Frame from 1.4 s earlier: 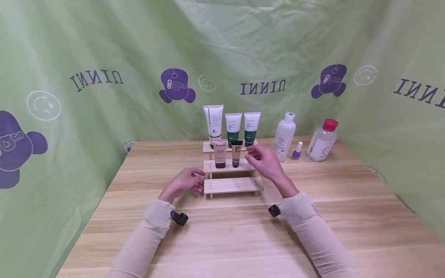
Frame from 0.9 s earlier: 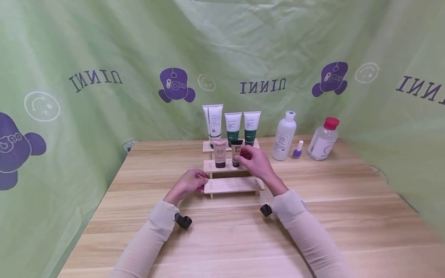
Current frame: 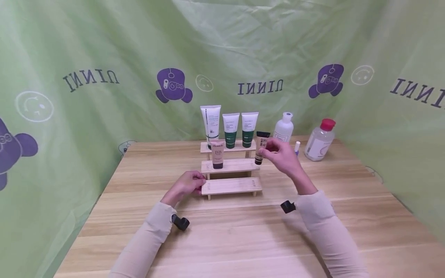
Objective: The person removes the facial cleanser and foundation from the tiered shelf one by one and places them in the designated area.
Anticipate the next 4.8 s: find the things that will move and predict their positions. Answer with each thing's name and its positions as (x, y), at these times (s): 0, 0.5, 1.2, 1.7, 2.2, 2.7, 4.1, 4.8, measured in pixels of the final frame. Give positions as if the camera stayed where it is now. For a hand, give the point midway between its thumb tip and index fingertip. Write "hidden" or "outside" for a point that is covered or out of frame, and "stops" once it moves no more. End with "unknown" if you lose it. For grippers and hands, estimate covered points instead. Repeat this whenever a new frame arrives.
slim beige foundation tube with black cap: (261, 148) (278, 161) (272, 179) (270, 182) (271, 184) stops
pink BB cream tube with black cap: (218, 154) (218, 154) (218, 154) (218, 154) (218, 154) (218, 154) (218, 154) (232, 152)
right hand: (261, 150) (279, 162) (273, 180) (271, 184) (273, 184) (276, 182) (219, 155) (233, 154)

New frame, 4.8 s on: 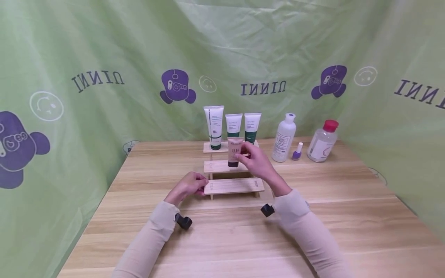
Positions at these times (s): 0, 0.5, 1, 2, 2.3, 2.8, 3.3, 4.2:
pink BB cream tube with black cap: (234, 152) (265, 148) (283, 160) (290, 181) (290, 184) (289, 185) (289, 185) (290, 189)
right hand: (236, 154) (267, 150) (286, 159) (292, 182) (292, 183) (292, 183) (294, 184) (289, 164)

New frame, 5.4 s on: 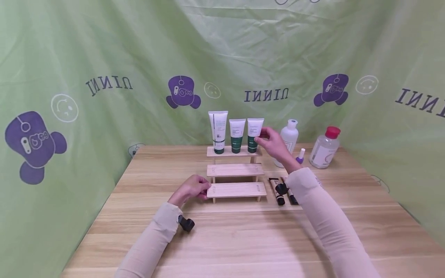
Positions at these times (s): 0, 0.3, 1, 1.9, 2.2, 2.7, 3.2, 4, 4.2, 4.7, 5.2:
white and green cleanser tube: (254, 135) (254, 136) (273, 144) (302, 174) (305, 178) (305, 185) (306, 188) stops
right hand: (257, 135) (257, 135) (277, 145) (305, 174) (308, 178) (310, 185) (310, 187) (314, 188) (314, 188) (304, 167) (270, 134)

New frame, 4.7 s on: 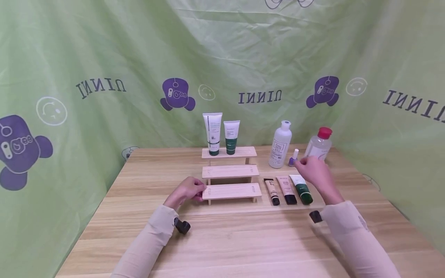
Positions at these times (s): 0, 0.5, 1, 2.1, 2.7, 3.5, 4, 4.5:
white and green cleanser tube: (232, 137) (232, 137) (231, 137) (233, 138) (243, 140) (271, 162) (293, 170) (314, 178)
right hand: (298, 167) (264, 135) (236, 131) (232, 139) (243, 141) (271, 162) (293, 171) (315, 178)

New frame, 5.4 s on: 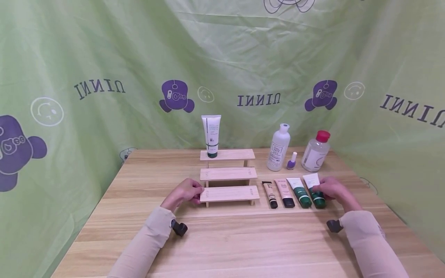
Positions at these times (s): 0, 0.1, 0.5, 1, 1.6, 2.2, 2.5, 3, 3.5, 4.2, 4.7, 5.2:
right hand: (316, 192) (316, 193) (316, 193) (316, 190) (317, 192) (319, 191) (316, 178) (283, 152) (242, 145) (214, 140) stops

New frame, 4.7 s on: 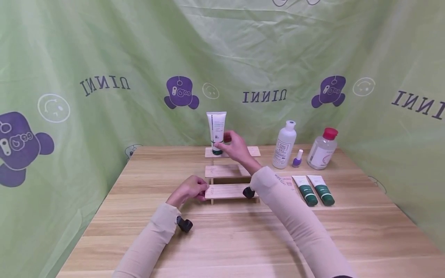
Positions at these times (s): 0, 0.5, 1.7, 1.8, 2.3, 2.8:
tall white cleanser tube with green cap: (217, 133) (217, 133) (241, 141) (246, 141) (275, 143) (310, 153)
right hand: (218, 140) (218, 141) (242, 150) (246, 151) (276, 153) (314, 163)

